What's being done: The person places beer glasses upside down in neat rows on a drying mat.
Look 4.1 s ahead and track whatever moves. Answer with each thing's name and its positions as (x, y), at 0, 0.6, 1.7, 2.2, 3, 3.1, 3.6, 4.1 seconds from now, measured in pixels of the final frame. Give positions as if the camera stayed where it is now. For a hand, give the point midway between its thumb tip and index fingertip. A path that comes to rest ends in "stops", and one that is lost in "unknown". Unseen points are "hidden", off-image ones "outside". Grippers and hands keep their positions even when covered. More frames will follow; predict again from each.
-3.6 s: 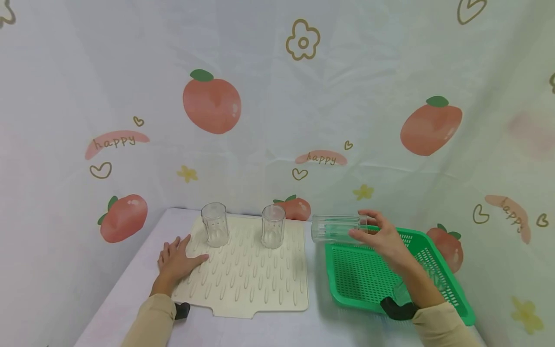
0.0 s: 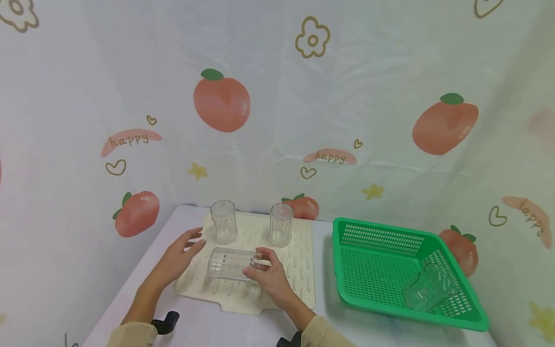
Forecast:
clear ribbed beer glass: (235, 265) (231, 261) (229, 266) (226, 265) (220, 258) (221, 256) (216, 254) (212, 256)
left hand: (199, 236) (214, 247) (223, 256) (205, 238) (191, 243) stops
right hand: (246, 261) (245, 258) (234, 276) (228, 275) (216, 265) (214, 263) (209, 263) (208, 267)

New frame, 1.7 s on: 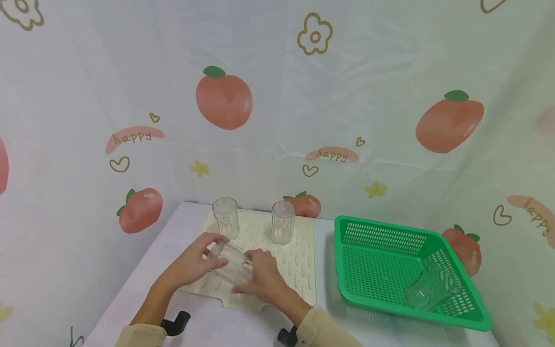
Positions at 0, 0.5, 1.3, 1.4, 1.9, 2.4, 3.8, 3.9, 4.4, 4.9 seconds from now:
clear ribbed beer glass: (231, 263) (228, 262) (222, 255) (223, 253) (217, 251) (214, 253) stops
left hand: (225, 253) (206, 235) (193, 240) stops
right hand: (235, 273) (229, 271) (217, 262) (216, 260) (211, 260) (210, 263) (221, 243) (224, 241) (249, 232) (278, 230)

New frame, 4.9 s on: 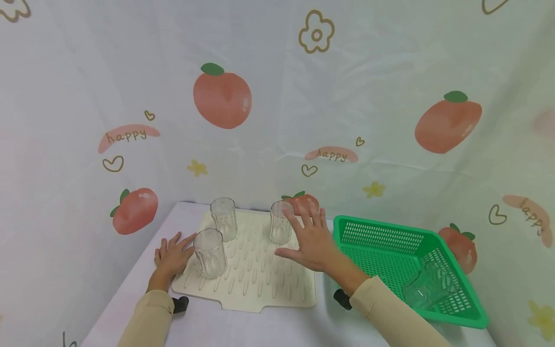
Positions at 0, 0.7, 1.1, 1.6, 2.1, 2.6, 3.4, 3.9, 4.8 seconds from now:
clear beer glass with handle: (427, 286) (427, 286) (427, 286) (427, 286) (427, 286) (429, 286) (418, 267) (399, 250) (345, 246)
right hand: (279, 231) (344, 231) (377, 239) (412, 255) (421, 263) (421, 275) (410, 256) (397, 238) (354, 240)

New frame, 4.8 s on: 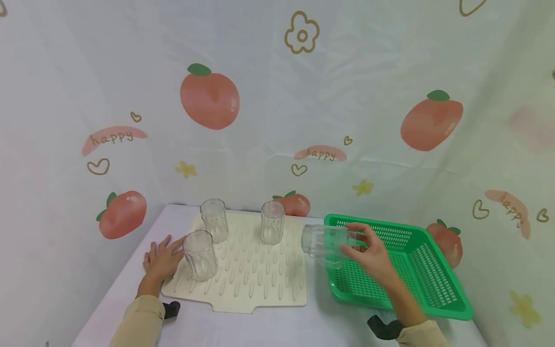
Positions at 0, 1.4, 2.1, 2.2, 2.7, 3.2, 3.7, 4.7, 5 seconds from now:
clear beer glass with handle: (329, 242) (281, 250) (269, 249) (269, 250) (266, 250) (266, 256) (263, 262) (266, 257) (271, 254)
left hand: (178, 246) (166, 210) (237, 220) (244, 224) (252, 235) (254, 244) (261, 258) (180, 212) (166, 232)
right hand: (343, 238) (294, 246) (283, 246) (282, 246) (281, 248) (274, 255) (260, 273) (265, 266) (266, 262)

